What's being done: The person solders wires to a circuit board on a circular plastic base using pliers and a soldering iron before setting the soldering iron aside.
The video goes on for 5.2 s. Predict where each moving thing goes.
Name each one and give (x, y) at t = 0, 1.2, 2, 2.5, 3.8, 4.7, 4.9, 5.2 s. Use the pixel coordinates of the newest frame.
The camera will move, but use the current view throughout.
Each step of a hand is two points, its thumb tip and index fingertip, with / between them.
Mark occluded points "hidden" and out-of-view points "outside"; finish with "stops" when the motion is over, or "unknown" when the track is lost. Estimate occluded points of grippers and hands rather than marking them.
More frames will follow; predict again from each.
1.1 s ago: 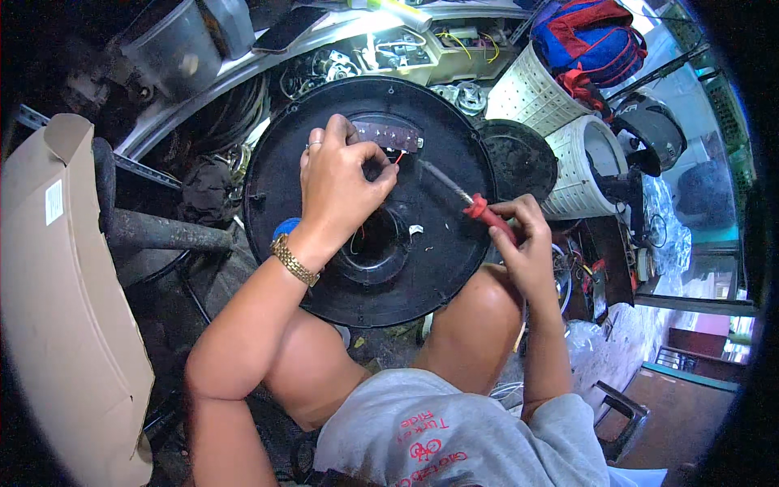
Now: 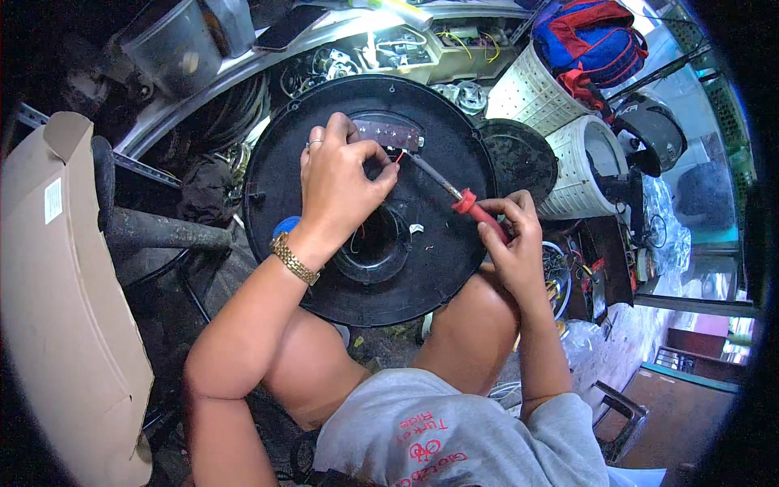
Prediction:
red-handled soldering iron: (466, 203) (465, 201) (466, 202) (513, 181) (516, 182) (549, 172) (551, 172) (568, 162)
thin silver solder wire: (394, 159) (395, 159) (396, 159) (394, 160) (394, 159) (370, 162) (364, 165) (358, 170)
left hand: (390, 169)/(378, 161) (390, 168)/(378, 160) (391, 168)/(378, 161) (389, 169)/(377, 162) (387, 169)/(377, 165) (362, 176)/(349, 164) (352, 177)/(341, 169) (344, 182)/(331, 174)
right hand: (482, 228)/(484, 209) (482, 225)/(484, 207) (482, 227)/(484, 209) (513, 211)/(513, 197) (517, 207)/(516, 194) (549, 194)/(547, 183) (550, 193)/(549, 183) (569, 177)/(569, 169)

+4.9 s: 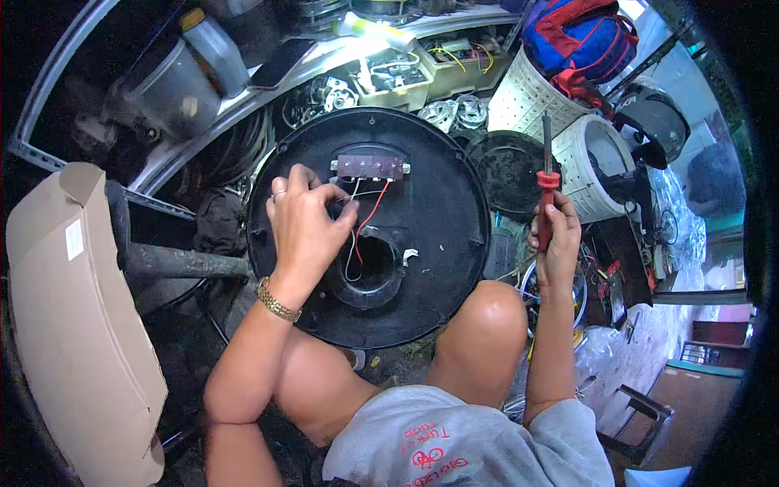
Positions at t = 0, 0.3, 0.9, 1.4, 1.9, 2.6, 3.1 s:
red-handled soldering iron: (548, 181) (566, 168) (469, 162) (470, 112) (457, 113) (484, 119) (484, 103)
thin silver solder wire: (360, 195) (355, 200) (293, 241) (318, 245) (308, 247) (311, 242) (302, 253)
left hand: (349, 208)/(339, 201) (342, 213)/(330, 205) (278, 253)/(276, 242) (300, 252)/(297, 240) (293, 244)/(295, 235) (287, 253)/(275, 243) (289, 256)/(280, 245)
right hand: (548, 203)/(548, 193) (568, 185)/(568, 176) (478, 176)/(479, 168) (463, 110)/(454, 109) (442, 115)/(460, 116) (442, 117)/(449, 113) (482, 102)/(495, 103)

